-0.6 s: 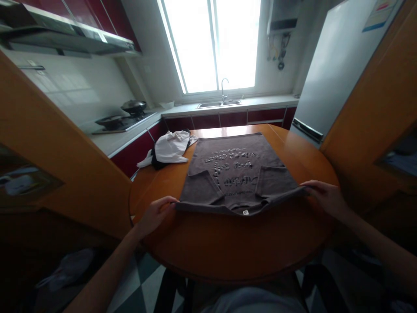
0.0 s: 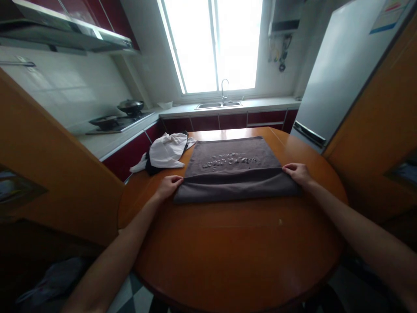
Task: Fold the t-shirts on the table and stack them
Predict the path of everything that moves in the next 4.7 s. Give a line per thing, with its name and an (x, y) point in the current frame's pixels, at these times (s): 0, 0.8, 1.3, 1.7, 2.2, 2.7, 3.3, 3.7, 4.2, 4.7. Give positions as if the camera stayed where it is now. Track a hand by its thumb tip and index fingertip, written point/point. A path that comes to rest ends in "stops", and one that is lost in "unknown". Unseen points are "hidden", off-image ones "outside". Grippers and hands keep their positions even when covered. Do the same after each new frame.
dark gray t-shirt: (233, 171) (233, 167) (233, 166) (232, 164) (231, 166) (233, 170) (238, 214) (238, 215) (239, 216) (238, 212)
left hand: (186, 180)/(184, 181) (189, 168)/(187, 169) (202, 166)/(203, 162) (224, 184)/(224, 173) (181, 196)/(192, 191) (178, 199)/(188, 196) (154, 273)/(168, 261) (174, 215)/(174, 213) (176, 210)/(174, 211) (176, 206)/(175, 207)
right hand: (282, 168)/(284, 168) (273, 159)/(276, 158) (269, 154)/(269, 151) (235, 180)/(235, 169) (277, 187)/(270, 183) (292, 191)/(288, 193) (334, 259)/(328, 255) (304, 199)/(304, 201) (303, 198)/(304, 201) (300, 193)/(301, 197)

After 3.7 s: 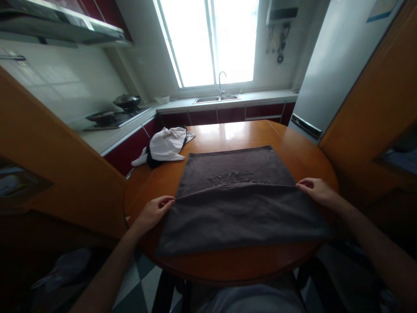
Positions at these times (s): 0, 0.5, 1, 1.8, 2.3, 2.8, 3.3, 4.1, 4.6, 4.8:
left hand: (176, 202)/(176, 202) (178, 198)/(176, 199) (178, 194)/(177, 196) (239, 210)/(241, 195) (241, 211)/(241, 196) (197, 211)/(198, 198) (194, 218)/(199, 205) (175, 250)/(182, 228) (159, 248)/(175, 237) (159, 243)/(176, 232)
right hand: (297, 186)/(298, 187) (296, 184)/(297, 187) (293, 180)/(295, 183) (244, 207)/(246, 190) (281, 200)/(286, 186) (282, 200)/(285, 187) (294, 201)/(286, 189) (308, 230)/(301, 208) (326, 231)/(316, 221) (330, 230)/(316, 220)

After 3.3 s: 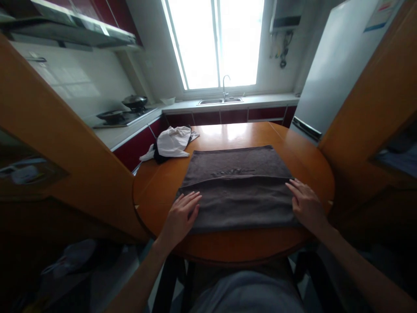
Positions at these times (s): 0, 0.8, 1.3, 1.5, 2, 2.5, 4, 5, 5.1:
dark gray t-shirt: (239, 189) (239, 189) (239, 188) (240, 188) (241, 188) (244, 197) (237, 173) stops
left hand: (199, 205)/(203, 195) (180, 234)/(188, 214) (167, 230)/(182, 221) (166, 226)/(182, 217) (167, 225)/(177, 220) (143, 226)/(152, 223) (195, 161)/(192, 164) stops
right hand: (292, 195)/(285, 184) (304, 221)/(298, 201) (321, 222)/(311, 211) (324, 220)/(311, 211) (327, 219)/(315, 212) (370, 216)/(351, 213) (278, 157)/(280, 158) stops

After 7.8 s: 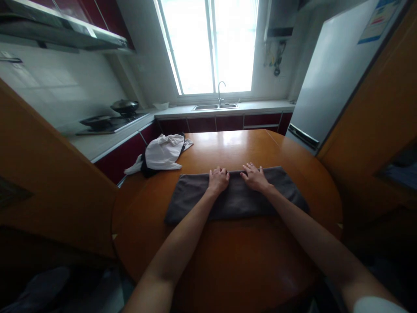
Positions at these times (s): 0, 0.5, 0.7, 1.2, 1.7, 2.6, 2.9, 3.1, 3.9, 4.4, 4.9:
left hand: (228, 174)/(225, 173) (236, 181)/(238, 172) (241, 184)/(242, 174) unknown
right hand: (242, 173)/(243, 167) (240, 178)/(237, 169) (242, 180)/(242, 171) (267, 182)/(269, 171) (297, 190)/(300, 182) (250, 182)/(251, 173) (250, 182)/(251, 173) (250, 182)/(252, 173) (244, 187)/(246, 176) (235, 198)/(235, 186) (235, 199)/(235, 185)

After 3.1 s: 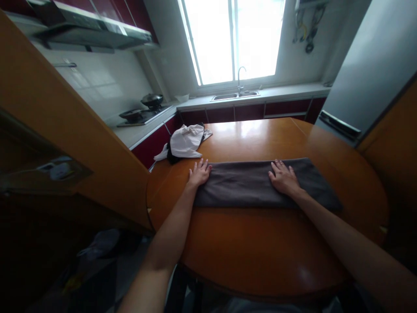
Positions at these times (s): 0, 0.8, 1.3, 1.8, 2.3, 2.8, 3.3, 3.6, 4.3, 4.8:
left hand: (210, 165)/(206, 160) (245, 180)/(243, 169) (248, 187)/(250, 176) stops
right hand: (270, 172)/(272, 163) (263, 176)/(265, 166) (253, 186)/(253, 174) (253, 187)/(254, 174) (253, 187)/(253, 175) (253, 187)/(253, 175) (274, 168)/(272, 162) (312, 163)/(314, 158) (311, 171)/(314, 175) (312, 173)/(306, 174)

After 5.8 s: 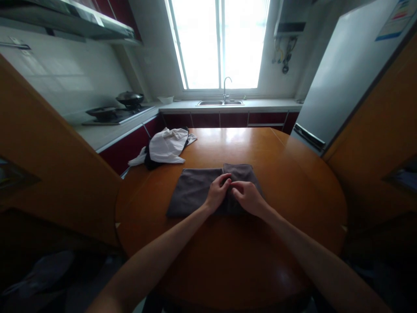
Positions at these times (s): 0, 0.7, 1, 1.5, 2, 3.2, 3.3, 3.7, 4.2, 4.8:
dark gray t-shirt: (216, 191) (208, 188) (205, 190) stops
left hand: (231, 181)/(232, 175) (201, 175)/(199, 160) (187, 188)/(187, 170) (183, 189)/(184, 171) (180, 190)/(184, 174) (196, 178)/(197, 170) stops
right hand: (234, 189)/(228, 187) (228, 207)/(220, 186) (235, 211)/(219, 193) (236, 212)/(219, 197) (235, 213)/(218, 198) (212, 175)/(211, 164) (207, 175)/(210, 164) (233, 170)/(236, 163) (233, 208)/(222, 185) (239, 206)/(224, 188)

